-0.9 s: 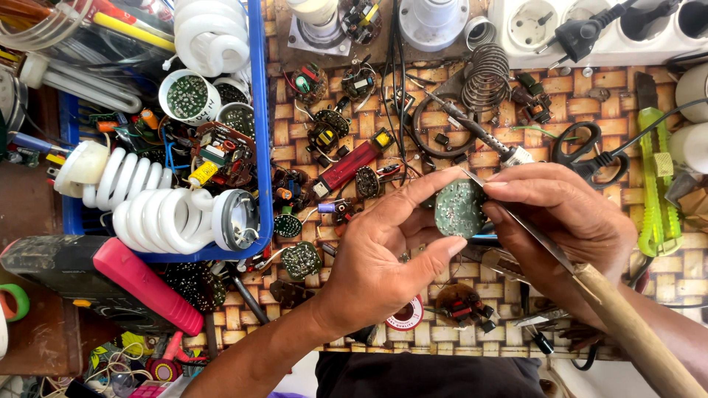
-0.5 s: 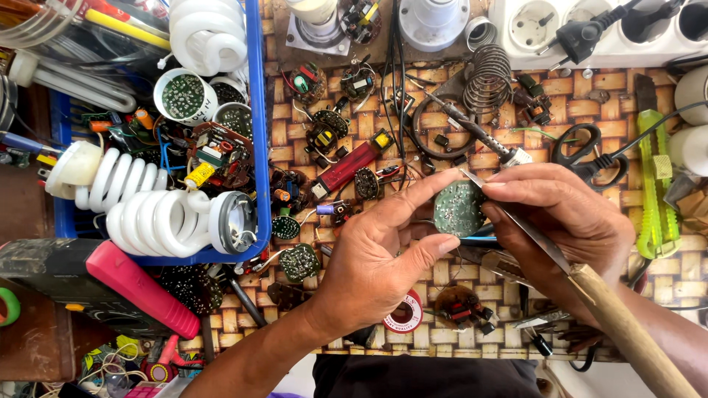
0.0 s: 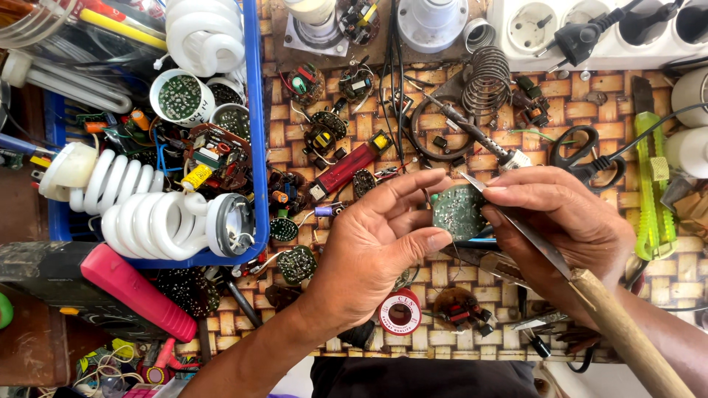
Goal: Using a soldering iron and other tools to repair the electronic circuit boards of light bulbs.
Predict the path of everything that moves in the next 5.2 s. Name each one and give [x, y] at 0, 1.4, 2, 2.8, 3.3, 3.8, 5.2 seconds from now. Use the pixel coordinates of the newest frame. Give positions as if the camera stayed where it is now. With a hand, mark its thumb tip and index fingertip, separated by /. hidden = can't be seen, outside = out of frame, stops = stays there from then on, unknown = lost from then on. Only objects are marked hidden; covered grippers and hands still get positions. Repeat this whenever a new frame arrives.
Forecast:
knife with wooden handle: [584, 284] [539, 318] [545, 323] [540, 320] [542, 317] [545, 315] [558, 314]
left hand: [447, 238]/[440, 174] [444, 244]/[437, 193] [444, 243]/[444, 186] [447, 250]/[437, 199] [451, 255]/[434, 204] [452, 257]/[438, 207] [452, 248]/[440, 201]
right hand: [488, 211]/[492, 197] [475, 266]/[469, 242] [479, 273]/[469, 246] [502, 282]/[465, 251] [496, 283]/[470, 249] [485, 277]/[471, 247] [484, 268]/[468, 239]

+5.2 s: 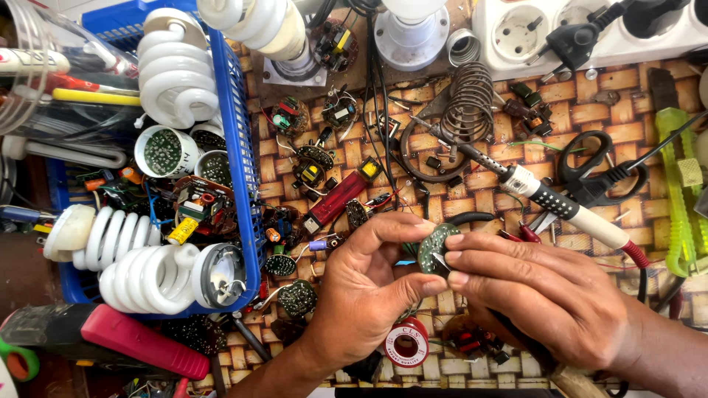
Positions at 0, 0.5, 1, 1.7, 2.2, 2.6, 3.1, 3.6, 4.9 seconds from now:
round green circuit board: [438, 250] [391, 216] [364, 209] [365, 212] [386, 225] [400, 233] [411, 236] [411, 231] [416, 234]
knife with wooden handle: [555, 367] [568, 368] [482, 370] stops
strand of solder wire: hidden [419, 300] [419, 300] [419, 300] [419, 302] [430, 311] [427, 312] stops
left hand: [440, 286]/[423, 238] [395, 244]/[375, 195] [366, 230]/[344, 189] [367, 234]/[349, 190] [384, 253]/[369, 203] [397, 257]/[382, 212] [405, 258]/[393, 216] [406, 252]/[395, 209] [405, 251]/[400, 212]
right hand: [475, 308]/[455, 278] [508, 290]/[469, 260] [439, 285]/[434, 253] [422, 265]/[435, 261] [444, 262]/[442, 251] [424, 284]/[421, 282] [419, 287]/[424, 291] [416, 290]/[421, 296] [417, 292]/[418, 297]

